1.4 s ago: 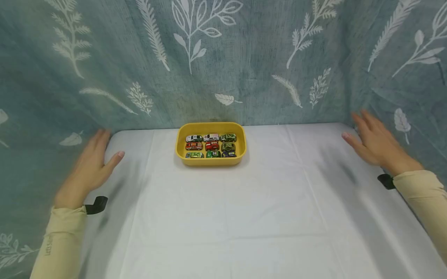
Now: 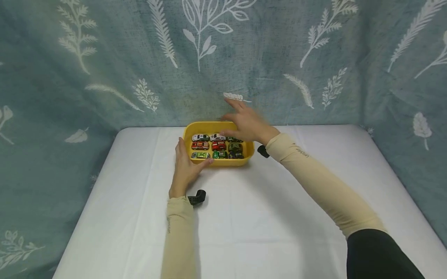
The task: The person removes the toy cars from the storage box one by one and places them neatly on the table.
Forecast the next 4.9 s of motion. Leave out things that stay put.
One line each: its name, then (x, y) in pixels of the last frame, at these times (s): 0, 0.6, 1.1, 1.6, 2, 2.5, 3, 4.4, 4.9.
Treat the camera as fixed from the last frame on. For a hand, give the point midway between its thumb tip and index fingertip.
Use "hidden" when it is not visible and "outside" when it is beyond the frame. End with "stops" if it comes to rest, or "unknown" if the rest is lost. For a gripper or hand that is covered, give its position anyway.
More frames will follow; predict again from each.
white and green toy car: (200, 138) (200, 138) (200, 138) (199, 137) (199, 137) (199, 137) (199, 136) (249, 119) (267, 127)
right hand: (225, 128) (208, 135) (208, 135) (207, 136) (208, 137) (208, 138) (209, 136) (258, 119) (275, 127)

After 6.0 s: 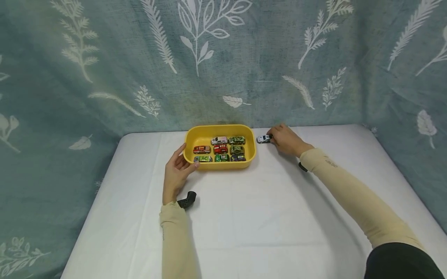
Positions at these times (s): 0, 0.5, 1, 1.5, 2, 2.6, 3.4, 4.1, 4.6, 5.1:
right hand: (272, 137) (272, 138) (272, 138) (271, 131) (235, 128) (206, 143) (207, 149) (208, 151) (209, 150) (209, 147)

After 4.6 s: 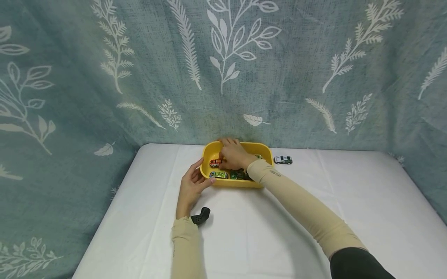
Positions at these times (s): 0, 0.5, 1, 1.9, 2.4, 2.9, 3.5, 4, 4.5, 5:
red and orange toy car: (217, 164) (217, 161) (223, 149) (271, 147) (287, 159) (287, 167) stops
right hand: (225, 164) (225, 162) (229, 150) (277, 150) (293, 161) (292, 169) (290, 169) (289, 170) (290, 169) (286, 153)

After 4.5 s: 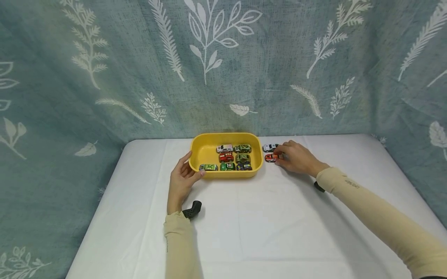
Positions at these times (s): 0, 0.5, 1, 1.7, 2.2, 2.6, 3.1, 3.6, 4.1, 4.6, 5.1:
lime green and blue toy car: (208, 167) (208, 167) (208, 167) (208, 167) (208, 167) (207, 167) (206, 166) (208, 164) (217, 154) (235, 152) (254, 150)
right hand: (278, 158) (273, 143) (245, 143) (218, 160) (217, 165) (219, 165) (219, 165) (220, 164) (227, 154) (245, 153) (264, 152)

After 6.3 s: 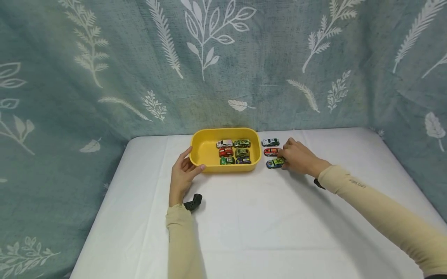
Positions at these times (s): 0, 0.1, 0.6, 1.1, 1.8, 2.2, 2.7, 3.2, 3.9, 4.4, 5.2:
right hand: (283, 163) (283, 163) (283, 163) (283, 162) (285, 163) (285, 164) (270, 141) (244, 132) (230, 138) (229, 141) (230, 143)

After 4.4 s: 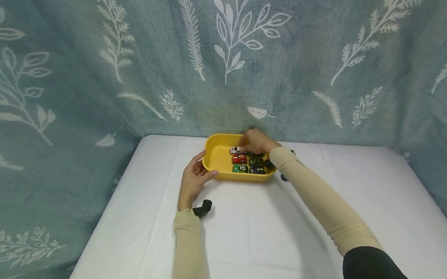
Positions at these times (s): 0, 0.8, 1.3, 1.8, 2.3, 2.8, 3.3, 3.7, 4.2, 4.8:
white and pink toy car: (237, 150) (238, 150) (237, 151) (237, 151) (235, 148) (239, 139) (265, 137) (291, 139) (307, 151) (314, 155)
right hand: (244, 147) (245, 149) (244, 150) (244, 149) (243, 145) (248, 138) (272, 136) (297, 138) (312, 150) (319, 152)

